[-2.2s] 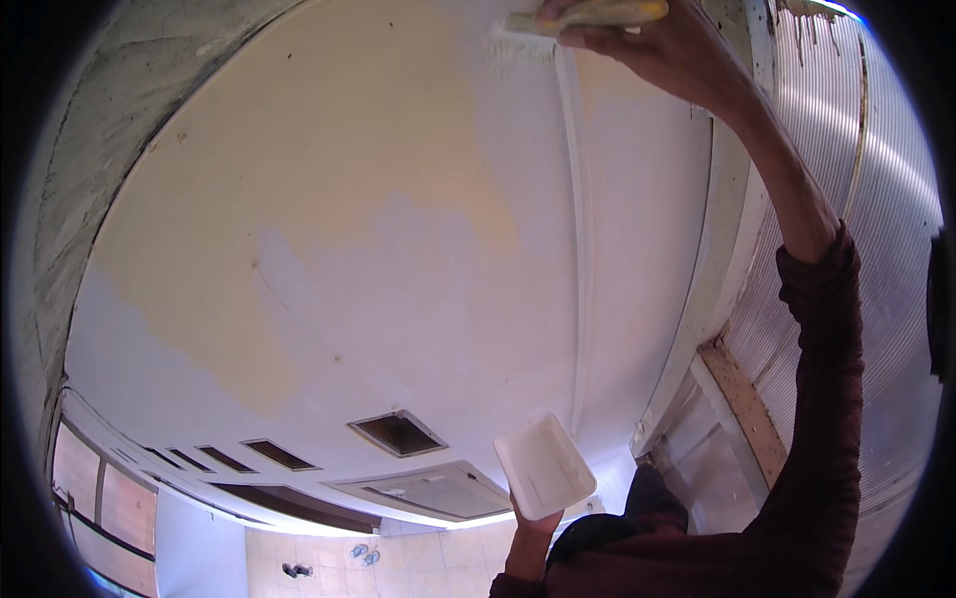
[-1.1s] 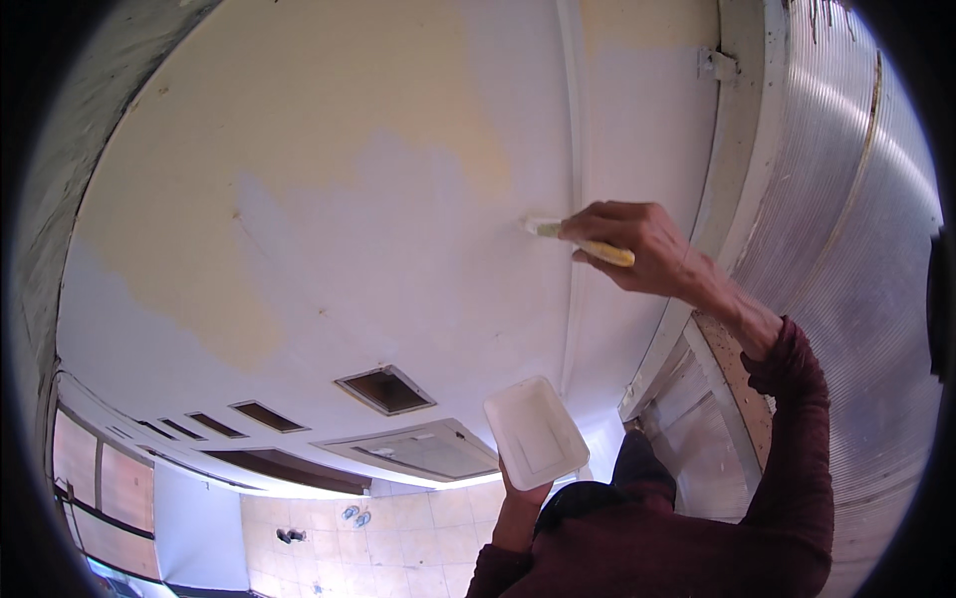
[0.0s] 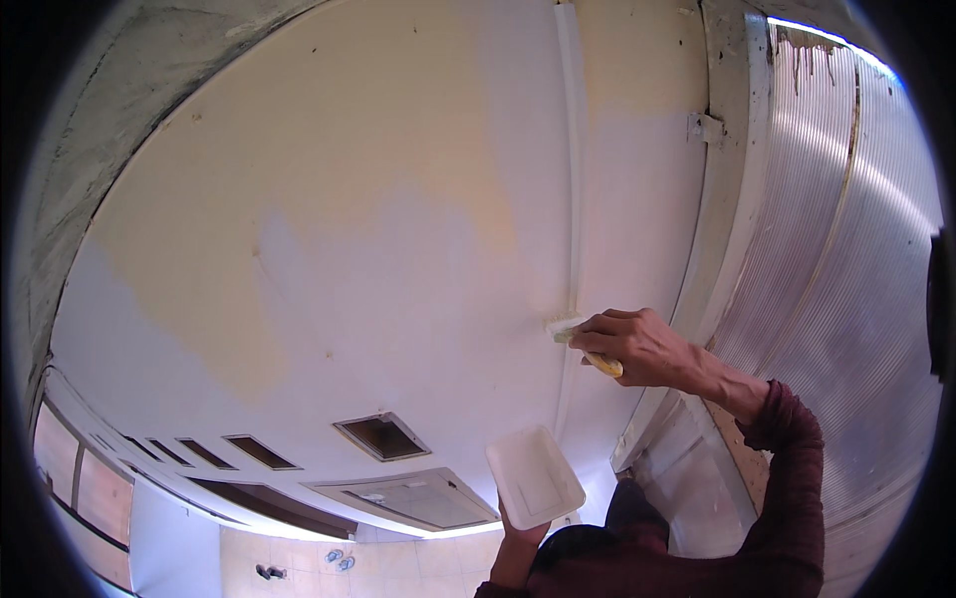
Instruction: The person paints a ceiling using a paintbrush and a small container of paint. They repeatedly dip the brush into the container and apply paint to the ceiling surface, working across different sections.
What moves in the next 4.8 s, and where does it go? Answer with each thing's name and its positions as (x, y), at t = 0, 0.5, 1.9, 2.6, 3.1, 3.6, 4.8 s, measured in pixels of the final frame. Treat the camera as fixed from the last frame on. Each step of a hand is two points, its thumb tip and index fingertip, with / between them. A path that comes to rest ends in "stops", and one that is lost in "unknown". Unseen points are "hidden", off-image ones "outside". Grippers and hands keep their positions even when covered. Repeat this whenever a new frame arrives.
paintbrush with yellow handle: (583, 344) outside (553, 455) (536, 475) (519, 478) (514, 479) (512, 481)
white rectangular paint container: (535, 477) (532, 478) (544, 471) (523, 487) (510, 491) (505, 490) (503, 494)
left hand: (499, 480)/(525, 459) (498, 482)/(521, 461) (513, 468)/(538, 450) (494, 486)/(518, 469) (481, 493)/(506, 473) stops
right hand: (596, 354)/(582, 341) (564, 12)/outside (583, 441)/(584, 438) (651, 236)/(669, 173) (632, 68)/(662, 37) (624, 49)/(653, 17) (639, 132)/(663, 95)

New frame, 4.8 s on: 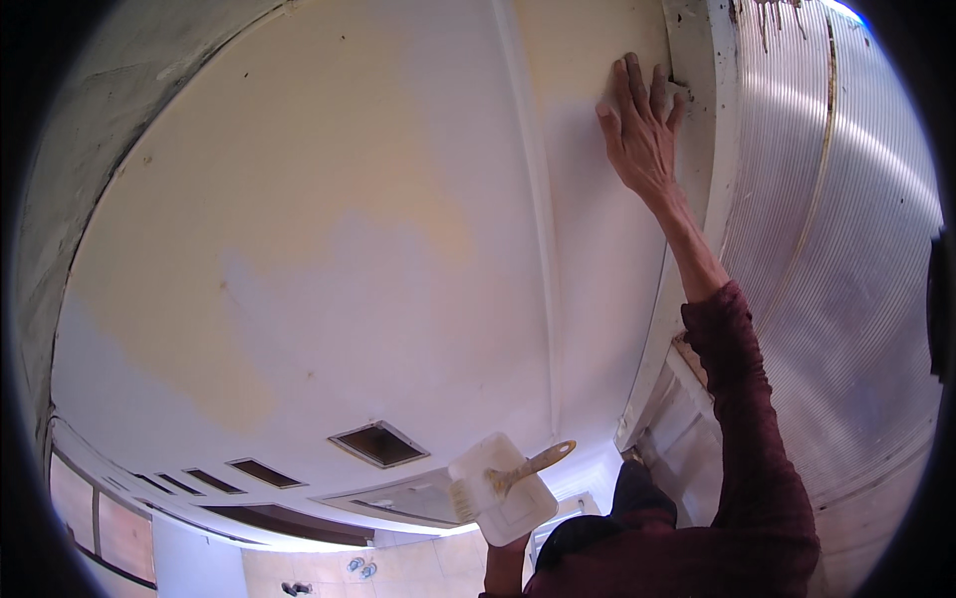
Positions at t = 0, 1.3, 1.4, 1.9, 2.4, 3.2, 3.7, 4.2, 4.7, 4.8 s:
paintbrush with yellow handle: (511, 477) (501, 485) (500, 486) (496, 490) (499, 490) (506, 482) (521, 475) (535, 467) (554, 451) (562, 433)
white rectangular paint container: (503, 490) (494, 498) (494, 498) (489, 503) (492, 504) (498, 493) (516, 487) (522, 480) (529, 472) (529, 460)
left hand: (476, 492)/(497, 472) (466, 501)/(485, 479) (465, 501)/(486, 478) (457, 508)/(478, 483) (462, 510)/(481, 487) (462, 500)/(485, 477) (488, 489)/(511, 470) (492, 481)/(513, 458) (490, 473)/(521, 447) (489, 462)/(520, 438)
right hand: (602, 107)/(625, 66) (237, 186)/(227, 116) (248, 142)/(252, 74) (264, 229)/(243, 194) (261, 265)/(233, 250) (521, 452)/(513, 426) (561, 453)/(557, 457) (535, 466)/(536, 452) (548, 452)/(552, 449) (572, 418)/(567, 425)

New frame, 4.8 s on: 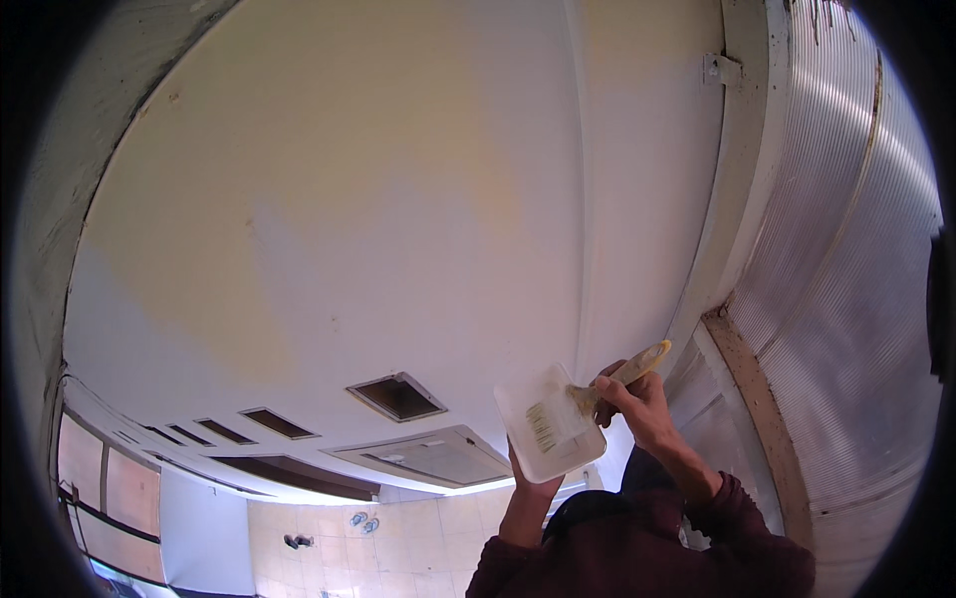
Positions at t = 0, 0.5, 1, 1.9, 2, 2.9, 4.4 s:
paintbrush with yellow handle: (590, 396) (620, 340) (712, 141) outside outside outside (671, 247)
white rectangular paint container: (550, 423) (556, 368) (548, 393) (534, 432) (536, 433) (537, 434) (556, 409)
left hand: (509, 421)/(543, 400) (509, 376)/(541, 352) (511, 393)/(538, 369) (495, 437)/(522, 414) (498, 438)/(523, 415) (502, 440)/(525, 419) (512, 411)/(545, 386)
right hand: (602, 381)/(595, 388) (645, 324)/(625, 334) (740, 161)/(719, 132) outside outside outside (679, 247)/(667, 235)

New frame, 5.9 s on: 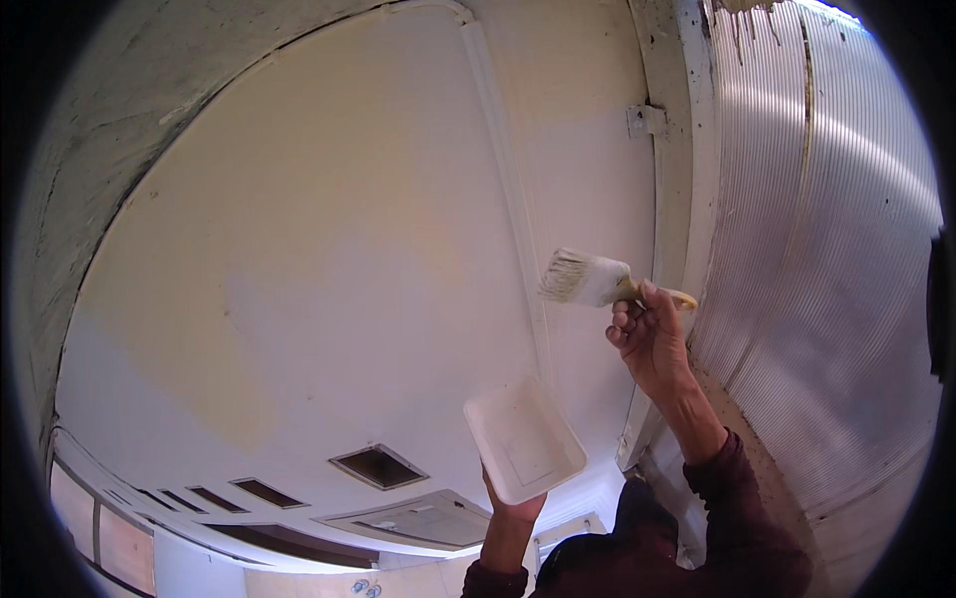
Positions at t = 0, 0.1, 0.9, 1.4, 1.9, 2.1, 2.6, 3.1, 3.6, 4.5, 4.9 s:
paintbrush with yellow handle: (620, 286) (685, 171) (600, 46) (583, 36) (590, 112) (590, 146) (597, 159) (593, 81) (621, 280) (626, 30) (618, 112)
white rectangular paint container: (524, 440) (527, 441) (521, 460) (519, 464) stops
left hand: (488, 442)/(515, 417) (488, 442)/(514, 416) (484, 465)/(508, 441) (483, 469)/(505, 443) (483, 471)/(508, 448) stops
right hand: (656, 280)/(637, 279) (697, 182)/(680, 156) (586, 48)/(593, 23) (573, 42)/(578, 16) (584, 122)/(581, 95) (585, 159)/(583, 130) (598, 163)/(596, 158) (586, 87)/(586, 67) (622, 286)/(617, 266) (614, 32)/(618, 7) (615, 122)/(616, 96)

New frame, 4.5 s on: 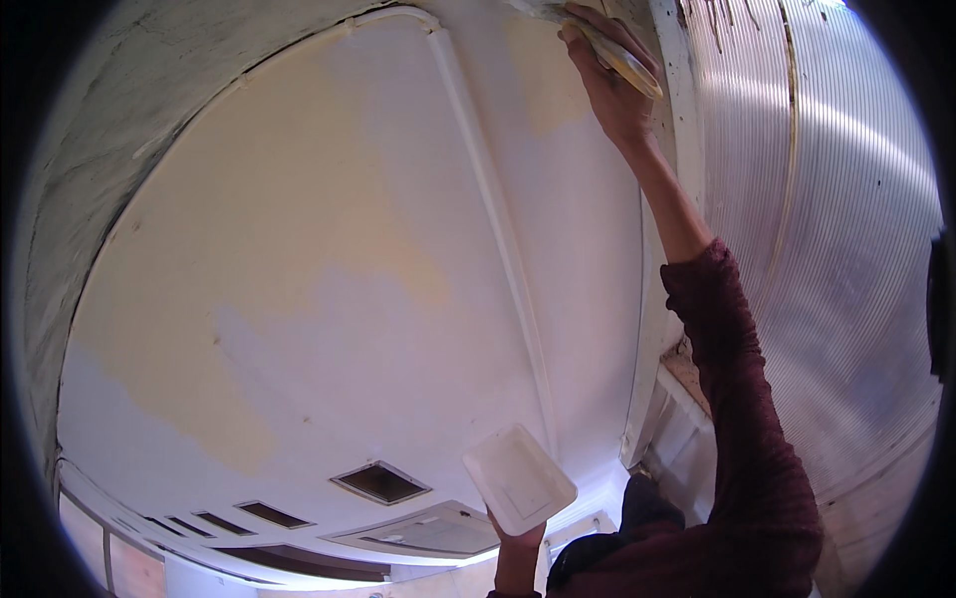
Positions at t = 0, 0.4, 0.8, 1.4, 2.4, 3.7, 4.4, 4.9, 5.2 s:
paintbrush with yellow handle: (583, 30) (581, 116) (589, 91) (581, 88) hidden (593, 352) (575, 399) (578, 409) (587, 397)
white rectangular paint container: (518, 478) (523, 479) (522, 480) (522, 481) (524, 484) (543, 453) (555, 441) stops
left hand: (485, 487)/(506, 461) (488, 486)/(509, 462) (487, 489)/(508, 463) (488, 490)/(509, 466) (490, 492)/(510, 468) (503, 458)/(528, 432) (512, 445)/(539, 420) stops
right hand: (570, 34)/(572, 7) (579, 126)/(577, 100) (593, 87)/(592, 95) (582, 98)/(581, 75) (558, 12)/(561, 7) (599, 355)/(588, 342) (573, 409)/(571, 397) (582, 415)/(577, 401) (598, 387)/(592, 388)

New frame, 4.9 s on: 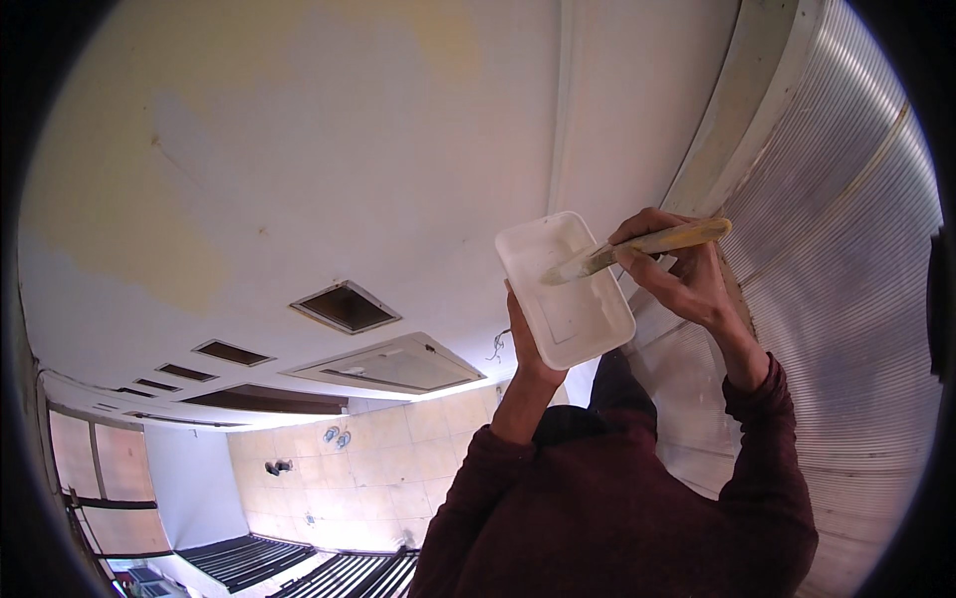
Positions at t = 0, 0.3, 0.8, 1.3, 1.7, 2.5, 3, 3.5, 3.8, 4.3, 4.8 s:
paintbrush with yellow handle: (621, 251) (629, 241) (644, 213) (814, 5) hidden hidden hidden hidden hidden hidden hidden
white rectangular paint container: (565, 290) (565, 292) (543, 299) (519, 313) (515, 316) (511, 316) (514, 321) stops
left hand: (510, 284)/(549, 260) (511, 284)/(551, 262) (501, 290)/(531, 266) (479, 312)/(505, 286) (476, 316)/(504, 290) (474, 316)/(500, 290) (477, 319)/(506, 295) (475, 323)/(502, 298) (477, 324)/(502, 300) (473, 329)/(498, 303) (470, 329)/(495, 304)
right hand: (626, 260)/(620, 242) (648, 233)/(634, 232) (670, 206)/(654, 216) unknown

